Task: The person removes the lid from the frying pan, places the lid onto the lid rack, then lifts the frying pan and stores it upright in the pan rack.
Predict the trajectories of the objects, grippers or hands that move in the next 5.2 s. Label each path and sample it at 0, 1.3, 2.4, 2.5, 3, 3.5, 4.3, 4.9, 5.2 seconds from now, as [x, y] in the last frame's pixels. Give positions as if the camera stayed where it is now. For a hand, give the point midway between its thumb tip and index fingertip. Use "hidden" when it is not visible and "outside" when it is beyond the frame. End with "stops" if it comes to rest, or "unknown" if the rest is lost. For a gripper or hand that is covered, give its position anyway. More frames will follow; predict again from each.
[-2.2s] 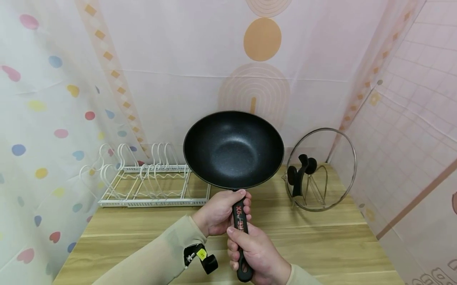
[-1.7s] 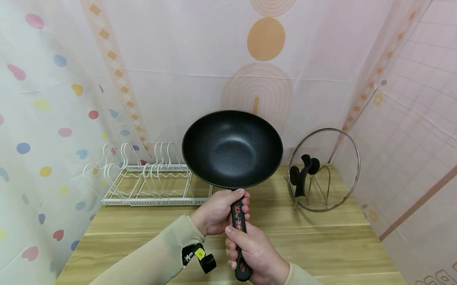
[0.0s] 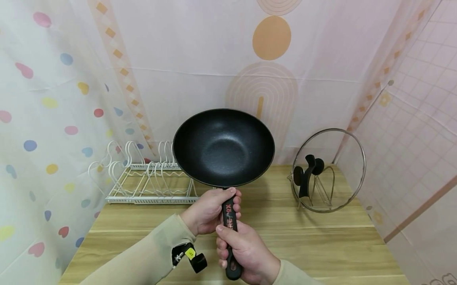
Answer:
black frying pan: [224, 151] [212, 152] [201, 153] [200, 153] [194, 153] [185, 152] [173, 152] [166, 153] [164, 153]
left hand: [228, 193] [216, 194] [204, 196] [204, 196] [198, 196] [190, 195] [180, 197] [175, 197] [173, 197]
right hand: [206, 228] [190, 232] [178, 237] [177, 237] [172, 238] [166, 238] [155, 239] [148, 245] [147, 245]

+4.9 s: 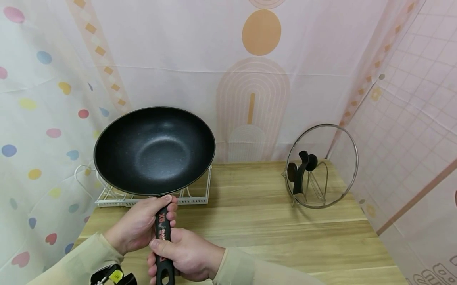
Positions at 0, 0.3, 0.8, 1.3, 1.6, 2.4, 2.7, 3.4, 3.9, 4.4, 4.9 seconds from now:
black frying pan: [155, 154] [152, 154] [148, 154] [145, 154] [144, 153] [139, 152] [137, 152] [134, 151] [132, 148] [132, 146] [128, 143]
left hand: [166, 200] [164, 200] [160, 200] [158, 200] [158, 199] [157, 198] [157, 198] [155, 198] [154, 197] stops

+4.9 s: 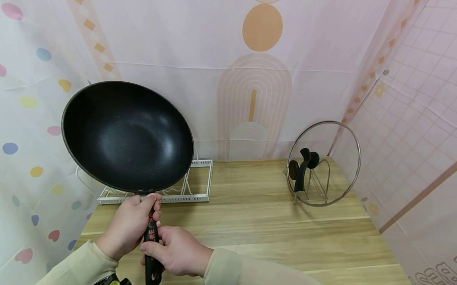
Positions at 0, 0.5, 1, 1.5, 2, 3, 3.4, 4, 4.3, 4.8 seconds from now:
black frying pan: [129, 141] [129, 139] [129, 136] [131, 133] [133, 134] [134, 135] [137, 135] [140, 138] [143, 138] [145, 140]

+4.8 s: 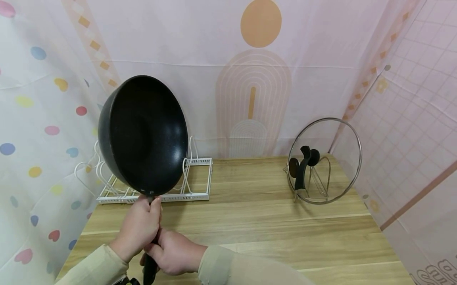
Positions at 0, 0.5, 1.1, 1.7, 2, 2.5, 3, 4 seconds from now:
black frying pan: [144, 139] [146, 142] [149, 144] [152, 145] [153, 145] [154, 146] [154, 147] [156, 149]
left hand: [151, 203] [153, 204] [154, 204] [156, 205] [157, 205] [158, 205] [159, 205] [161, 206]
right hand: [135, 246] [136, 248] [138, 248] [141, 248] [142, 249] [143, 250] [144, 249] [147, 250]

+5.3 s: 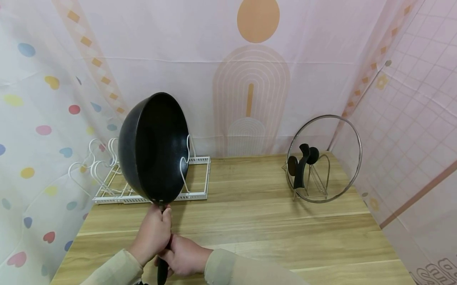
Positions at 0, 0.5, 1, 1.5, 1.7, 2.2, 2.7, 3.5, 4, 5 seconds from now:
black frying pan: [154, 151] [155, 153] [156, 155] [157, 157] [158, 158] [158, 160] [160, 161] [161, 164] stops
left hand: [161, 209] [161, 210] [162, 212] [163, 212] [163, 212] [165, 215] [166, 216] [167, 218] stops
right hand: [147, 252] [148, 254] [150, 255] [151, 257] [152, 257] [153, 258] [154, 259] [156, 261] [157, 260] [162, 255]

